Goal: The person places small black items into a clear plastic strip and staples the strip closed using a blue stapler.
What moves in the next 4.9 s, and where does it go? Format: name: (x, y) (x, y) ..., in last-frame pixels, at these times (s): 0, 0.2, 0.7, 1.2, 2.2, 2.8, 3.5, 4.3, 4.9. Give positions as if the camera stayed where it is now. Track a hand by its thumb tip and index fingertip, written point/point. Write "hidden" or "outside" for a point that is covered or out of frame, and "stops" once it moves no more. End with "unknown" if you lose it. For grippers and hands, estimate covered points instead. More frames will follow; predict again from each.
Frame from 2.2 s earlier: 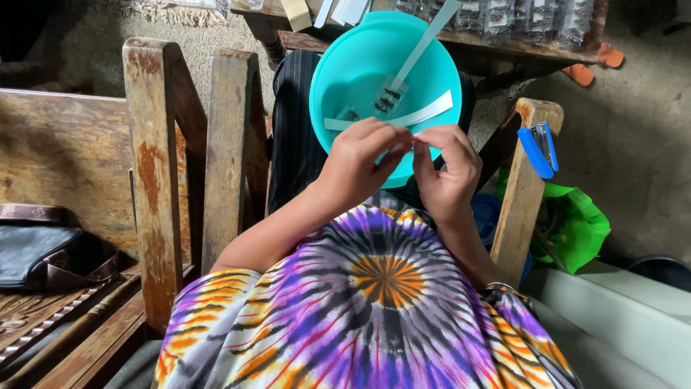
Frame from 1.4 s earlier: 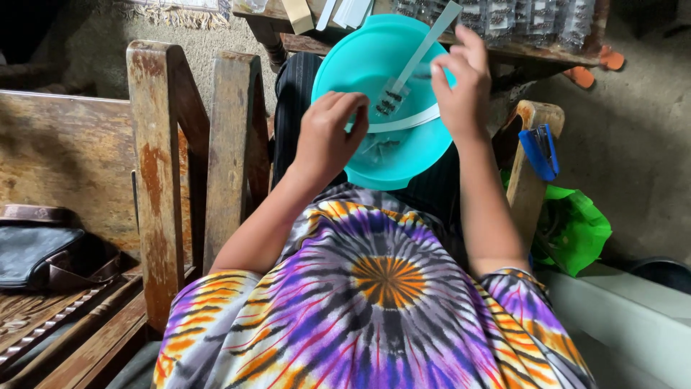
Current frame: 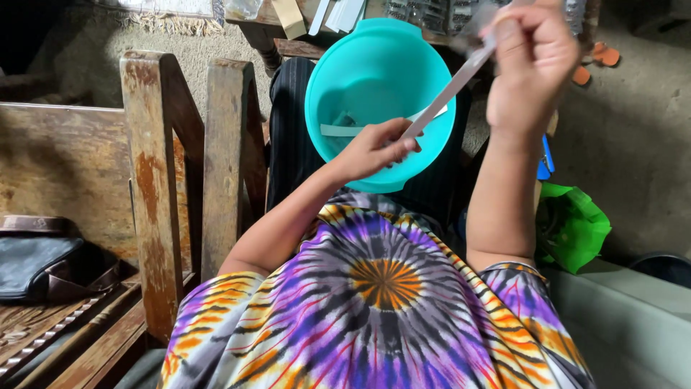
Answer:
blue stapler: (545, 160) (545, 160) (545, 160) (545, 160) (545, 160) (545, 160) (532, 139) (434, 129) (412, 133)
long white strip with stapled packets: (448, 94) (427, 78) (417, 66) (422, 69) (426, 70) (423, 69) (414, 61) (416, 64) (445, 70)
small clear packet of black items: (472, 35) (497, 28) (405, 119) (401, 127) (404, 128) (403, 130) (397, 124) (389, 129) (388, 134)
left hand: (413, 143)/(420, 138) (402, 137)/(411, 126) (393, 129)/(407, 97) (394, 142)/(413, 99) (399, 113)/(404, 108) (397, 114)/(402, 112) (391, 108)/(389, 107) (384, 111)/(385, 113) (392, 118)/(393, 119)
right hand: (504, 16)/(497, 27) (534, 11)/(527, 24) (422, 101)/(420, 100) (418, 110)/(420, 111) (416, 114)/(420, 116) (413, 115)/(418, 117) (516, 143)/(559, 130) (423, 152)/(430, 103) (390, 147)/(415, 121)

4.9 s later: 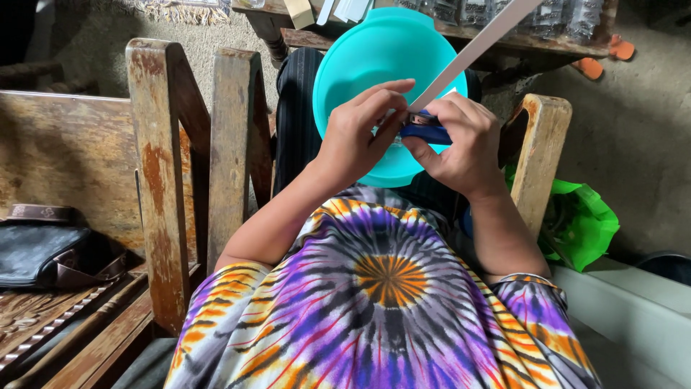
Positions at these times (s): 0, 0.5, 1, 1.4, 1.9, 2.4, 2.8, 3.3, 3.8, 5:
blue stapler: (425, 128) (428, 135) (510, 111) (546, 137) (549, 147) stops
long white strip with stapled packets: hidden hidden (418, 51) (428, 42) (453, 55) (407, 48) (414, 48) (422, 44) stops
small clear packet of black items: (401, 129) (395, 132) (402, 102) (407, 79) (428, 92) (400, 78) stops
small clear packet of black items: hidden hidden hidden hidden hidden hidden hidden (403, 154) (416, 159) (406, 113)
left hand: (403, 112)/(404, 113) (423, 156)/(417, 114) (398, 119)/(400, 71) (385, 102)/(392, 54) (414, 101)/(427, 66) (379, 104)/(379, 75) (375, 106)/(380, 85) (371, 106)/(379, 88) (408, 140)/(408, 112) (401, 124)/(401, 98)
right hand: (401, 141)/(426, 116) (406, 147)/(429, 125) (493, 109)/(525, 96) (525, 134)/(561, 132) (458, 76)/(467, 56) (416, 62)/(406, 61) (419, 62)/(425, 60) (397, 157)/(415, 161) (424, 158)/(424, 156) (413, 121)/(420, 114)

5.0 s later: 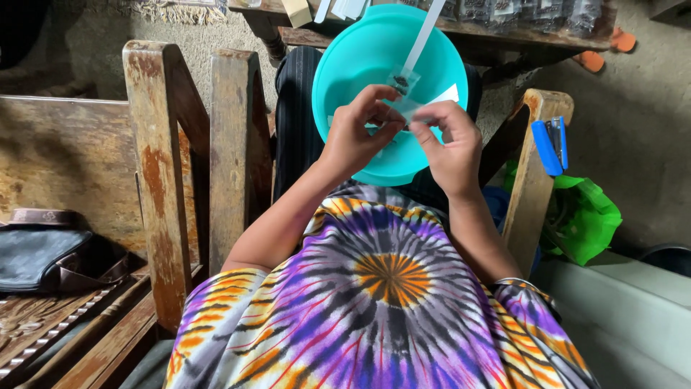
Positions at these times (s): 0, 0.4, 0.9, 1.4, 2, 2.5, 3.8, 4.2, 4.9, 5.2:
small clear packet of black items: (404, 112) (408, 119) (409, 126) (406, 132) (410, 145) (420, 144) (414, 121) (412, 132) (413, 138) (413, 131)
left hand: (399, 124)/(398, 97) (403, 113)/(385, 105) (406, 119)/(412, 108) (405, 117)/(408, 114) (406, 127)/(408, 130) (413, 139)/(427, 133) (403, 119)/(413, 110) (406, 122)/(413, 120) (405, 131)/(409, 131) (407, 125)/(411, 125)
right hand: (411, 120)/(418, 113) (421, 116)/(441, 120) (423, 119)/(431, 107) (424, 117)/(425, 118) (415, 126)/(418, 128) (436, 125)/(436, 128) (423, 121)/(428, 112) (423, 124)/(423, 120) (428, 125)/(423, 128) (419, 124)/(425, 108)

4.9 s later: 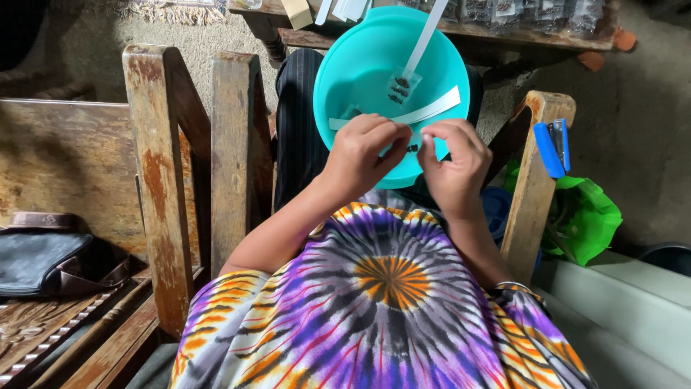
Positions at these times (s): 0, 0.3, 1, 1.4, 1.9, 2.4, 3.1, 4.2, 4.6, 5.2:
long white strip with stapled packets: (419, 49) (419, 49) (419, 49) (426, 46) (463, 63) (490, 46) (492, 59) (515, 69) (501, 68) (496, 62)
small clear packet of black items: (413, 143) (414, 136) (456, 124) (457, 123) (438, 120) (439, 127) (433, 133) (431, 132) (424, 133) (422, 132)
left hand: (406, 136)/(410, 136) (408, 130)/(412, 130) (386, 74)/(399, 65) (404, 64)/(422, 61) (420, 120)/(446, 95) (423, 128)/(452, 100) (417, 131)/(448, 101) (411, 121)/(434, 70) (426, 101)/(431, 110) (420, 97)/(427, 107)
right hand: (429, 129)/(424, 132) (420, 129)/(425, 112) (475, 115)/(473, 114) (474, 112)/(472, 112) (450, 102)/(450, 103) (438, 112)/(442, 111) (429, 116)/(434, 117) (432, 115)/(439, 119) (427, 117)/(432, 120) (423, 117)/(427, 120)

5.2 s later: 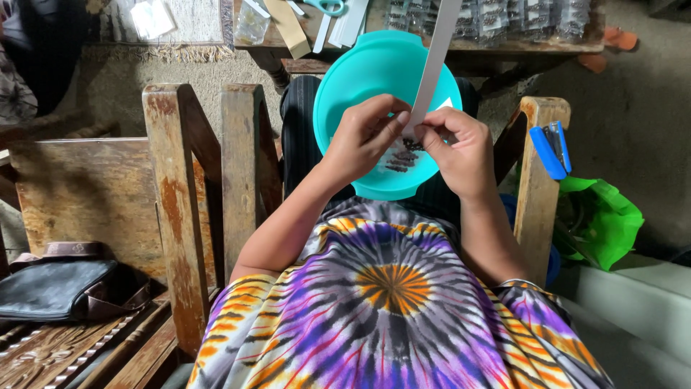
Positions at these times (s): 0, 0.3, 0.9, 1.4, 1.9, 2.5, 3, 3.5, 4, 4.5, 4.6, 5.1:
blue stapler: (551, 150) (551, 150) (551, 150) (551, 150) (551, 150) (536, 132) (441, 134) (424, 141) (432, 146) (447, 159) (476, 145) (539, 143)
long white strip with stapled packets: (433, 68) (435, 69) (431, 72) (435, 75) (446, 71) (439, 66) (474, 71) (479, 185) (495, 184) (480, 106) (436, 82) (347, 66)
small clear packet of black items: (412, 140) (413, 141) (412, 143) (413, 142) (415, 141) (411, 138) (411, 141) (407, 138) (401, 140) (411, 163) (401, 153) (360, 108)
left hand: (406, 108)/(413, 116) (403, 116)/(411, 120) (408, 127)/(410, 123) (410, 130)/(414, 121) (401, 128)/(407, 122) (404, 128)/(405, 126) (407, 126)/(409, 124) (411, 130)/(411, 128) (428, 171)/(429, 121) (408, 164)/(412, 147) (394, 154)/(397, 139) (347, 114)/(347, 96)
right hand: (414, 126)/(418, 129) (417, 126)/(420, 129) (417, 128)/(419, 128) (421, 124)/(425, 126) (470, 121)/(482, 99) (520, 137)/(549, 126) (420, 154)/(445, 106) (405, 160)/(428, 125) (408, 162)/(434, 130) (430, 163)/(439, 149) (461, 150)/(480, 135) (521, 134)/(570, 121)

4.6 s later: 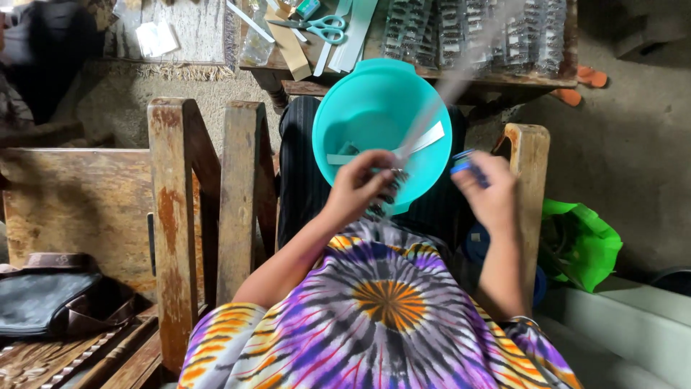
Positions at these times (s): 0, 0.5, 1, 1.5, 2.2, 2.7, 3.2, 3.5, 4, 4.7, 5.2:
blue stapler: (468, 168) (525, 168) (523, 178) stops
long white strip with stapled packets: (434, 108) (353, 91) (389, 93) (386, 104) (378, 110) stops
small clear packet of black items: (397, 173) (360, 130) (384, 121) (390, 130) (390, 142) hidden hidden hidden hidden hidden hidden
small clear packet of black items: hidden hidden hidden hidden (398, 197) (395, 162) (394, 157) (395, 162) (401, 162) (402, 173) (401, 161)
left hand: (391, 173)/(394, 160) (348, 135)/(348, 118) (379, 133)/(379, 111) (362, 170)/(368, 171) (363, 167)/(367, 158) (394, 166)/(399, 161) (385, 146)/(377, 140) (388, 153)/(393, 153) (392, 153)/(395, 154) (399, 165)/(401, 155) (397, 150)/(400, 152)
right hand: (453, 172)/(471, 159) (508, 159)/(552, 149) (393, 127)/(391, 106) (405, 135)/(405, 126) (406, 207)/(405, 201) (398, 158)/(399, 149) (406, 147)/(425, 149) (401, 159)/(408, 155) (409, 156)/(410, 155) (412, 162)/(414, 160) (414, 152)/(412, 150)

